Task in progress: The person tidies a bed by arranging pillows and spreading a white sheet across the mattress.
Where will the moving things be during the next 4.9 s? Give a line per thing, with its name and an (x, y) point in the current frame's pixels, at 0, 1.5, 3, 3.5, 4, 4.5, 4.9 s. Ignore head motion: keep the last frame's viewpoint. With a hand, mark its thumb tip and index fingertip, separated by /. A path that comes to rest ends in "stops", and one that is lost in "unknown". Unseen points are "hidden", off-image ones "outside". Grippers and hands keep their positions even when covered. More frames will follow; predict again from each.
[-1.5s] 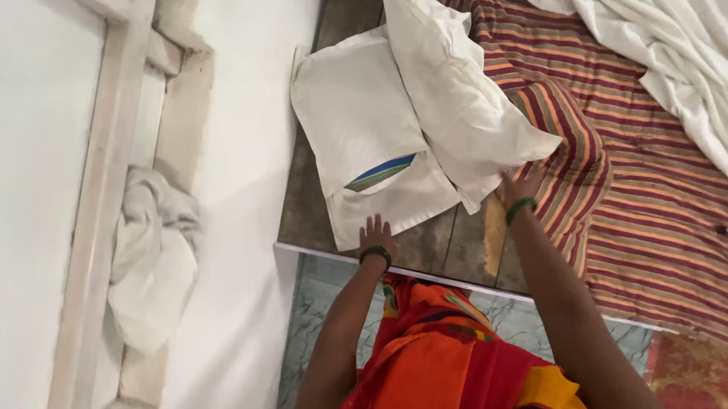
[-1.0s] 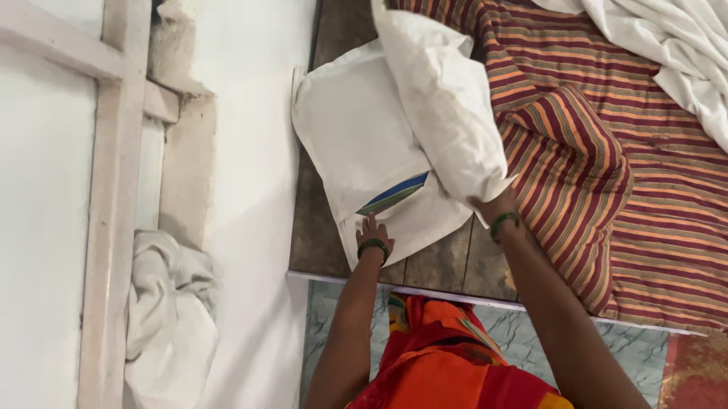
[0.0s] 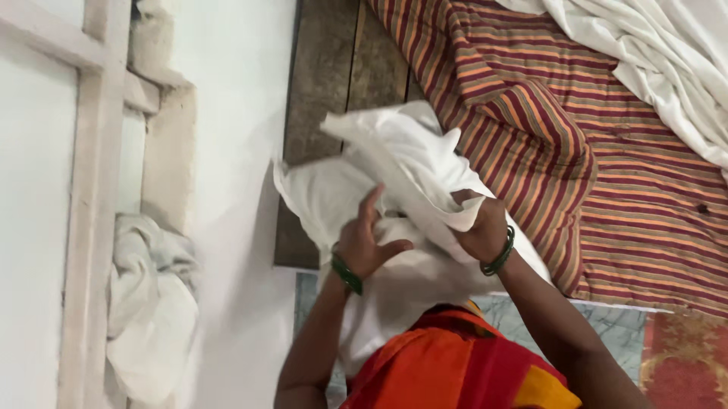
white pillow: (438, 187) (451, 240) (325, 235) (400, 246) (354, 173) (355, 178) (341, 169)
white pillow: (347, 233) (390, 248) (340, 343) (235, 230) (291, 151) (301, 139) (301, 139)
red striped mattress: (609, 159) (578, 143) (550, 179) (574, 181) (545, 174) stops
left hand: (410, 246)/(376, 187) (481, 278)/(459, 244) (228, 338)/(214, 318) (300, 395)/(295, 385) (292, 248)/(287, 231) (410, 269)/(406, 251) (438, 262)/(432, 250)
right hand: (443, 214)/(448, 201) (503, 119)/(494, 102) (425, 219)/(428, 217) (414, 228)/(420, 225) (422, 237)/(431, 234) (402, 259)/(404, 260) (427, 281)/(422, 274)

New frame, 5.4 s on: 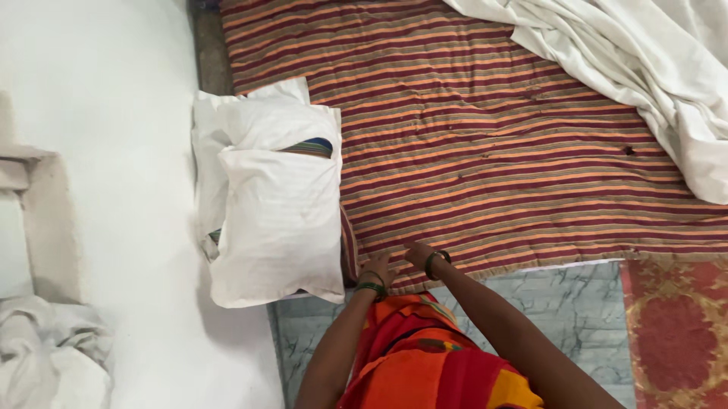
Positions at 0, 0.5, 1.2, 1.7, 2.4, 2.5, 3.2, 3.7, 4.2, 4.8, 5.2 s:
red striped mattress: (478, 142) (468, 150) (673, 61) (490, 165) stops
white bed sheet: (643, 57) (643, 57) (643, 57) (643, 57) (643, 57) (643, 57) (567, 66) (553, 80) (571, 65) (599, 67) (589, 87)
left hand: (398, 269)/(389, 250) (387, 267)/(380, 255) (464, 244)/(452, 236) (482, 173)/(462, 156) (488, 152)/(460, 125) (490, 152)/(461, 125) (480, 158)/(459, 132) (466, 161)/(451, 148) (468, 176)/(462, 174) (454, 222)/(445, 225) (436, 246)/(431, 256)
right hand: (413, 260)/(413, 257) (411, 267)/(404, 255) (506, 228)/(490, 224) (509, 176)/(507, 174) (507, 109)/(507, 100) (524, 84)/(532, 79) (483, 182)/(484, 174) (491, 186)/(492, 188) (481, 201)/(482, 205) (473, 240)/(477, 226) (452, 256)/(455, 246)

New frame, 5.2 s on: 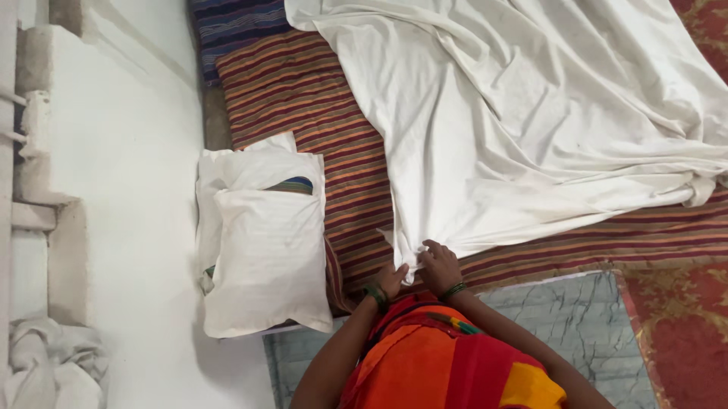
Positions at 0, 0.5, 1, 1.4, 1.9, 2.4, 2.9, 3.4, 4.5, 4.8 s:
white bed sheet: (512, 114) (526, 121) (528, 120) (532, 113) (521, 117) (522, 128) (513, 126) (483, 140) (482, 125) (477, 127)
left hand: (409, 263)/(407, 274) (361, 248)/(369, 248) (391, 243)/(419, 237) (394, 243)/(420, 232) (392, 260)/(408, 255) (377, 257)/(384, 251) (299, 270)/(307, 261) (276, 291)/(256, 300) (409, 291)/(395, 277) (357, 283)/(345, 282)
right hand: (421, 268)/(421, 259) (436, 252)/(435, 246) (423, 271)/(428, 253) (449, 245)/(451, 237) (415, 256)/(413, 268) (403, 287)/(401, 256) (417, 268)/(417, 258) (460, 269)/(468, 270) (437, 271)/(430, 266) (480, 268)/(471, 256)

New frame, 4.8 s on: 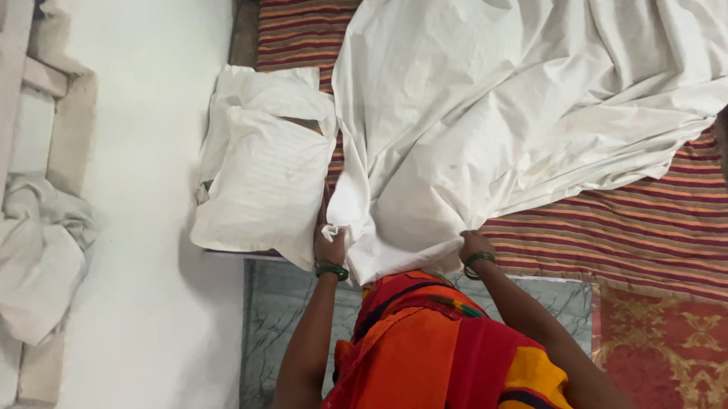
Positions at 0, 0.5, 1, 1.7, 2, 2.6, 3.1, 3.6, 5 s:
white pillow: (268, 173) (268, 173) (268, 173) (268, 173) (268, 173) (268, 173) (267, 156) (282, 163) (462, 205)
white bed sheet: (506, 108) (492, 110) (436, 110) (433, 93) (436, 92) (398, 93) (388, 100) (406, 97) (415, 104)
left hand: (345, 229)/(334, 226) (403, 265)/(402, 266) (302, 247)/(299, 246) (323, 217)/(301, 193) (322, 206)/(316, 191) (271, 167)/(269, 164) (293, 200)/(293, 202) (307, 229)/(312, 224) (311, 230)/(310, 233)
right hand: (466, 246)/(461, 234) (379, 212)/(397, 204) (357, 185)/(361, 185) (318, 170)/(319, 173) (323, 165)/(326, 166) (255, 117)/(271, 86) (247, 150)/(278, 123) (286, 142)/(285, 134) (322, 179)/(322, 178)

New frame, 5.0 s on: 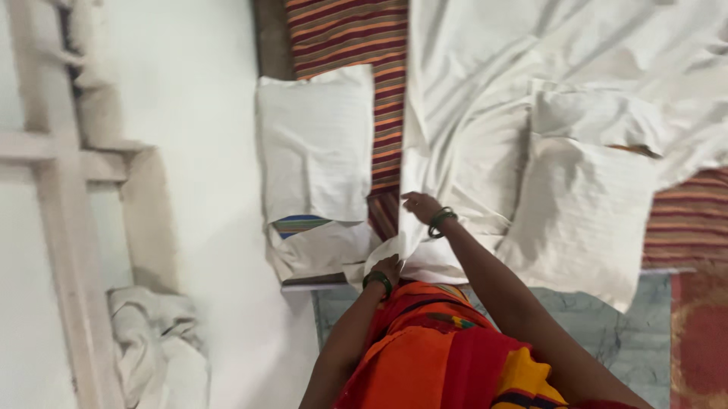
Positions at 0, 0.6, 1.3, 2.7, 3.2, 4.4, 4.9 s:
white pillow: (318, 170) (322, 167) (321, 151) (635, 153) (602, 161) stops
white bed sheet: (512, 102) (461, 96) (476, 73) (543, 102) (506, 81) (456, 89) (398, 76)
left hand: (403, 260)/(398, 261) (376, 272)/(374, 269) (368, 270)/(371, 268) (386, 241)/(381, 230) (415, 273)/(420, 265) (340, 244)/(345, 246) (319, 226)/(325, 227)
right hand: (405, 201)/(401, 198) (345, 191)/(377, 190) (336, 165)/(338, 164) (552, 209)/(597, 208) (409, 207)/(407, 197) (395, 101)/(401, 107) (337, 16)/(336, 14)

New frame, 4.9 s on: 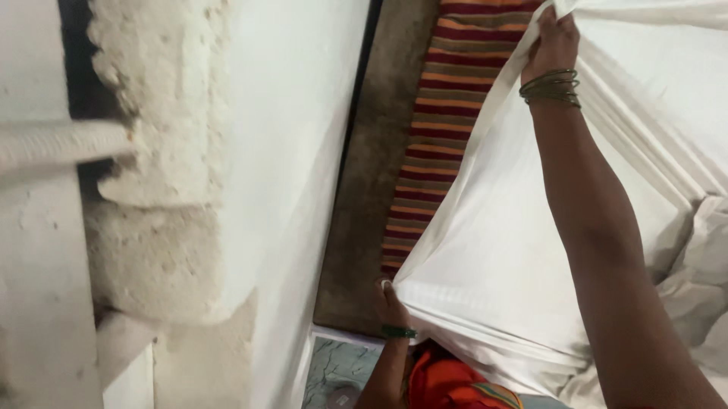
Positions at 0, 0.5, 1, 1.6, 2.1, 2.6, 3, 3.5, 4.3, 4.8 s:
red striped mattress: (444, 119) hidden hidden hidden hidden (420, 254) (425, 244) (429, 267) outside outside
white bed sheet: (591, 148) (516, 110) (508, 131) (487, 190) (488, 206) (526, 182) (524, 184) (524, 187) (492, 237) (483, 225)
left hand: (384, 284)/(388, 280) (333, 254)/(334, 250) (376, 268)/(339, 266) (390, 305)/(359, 307) (413, 307)/(404, 309) (498, 330)/(495, 310) (466, 337)/(476, 303) (423, 308)/(413, 307) (372, 345)/(403, 326) (401, 335)/(384, 318)

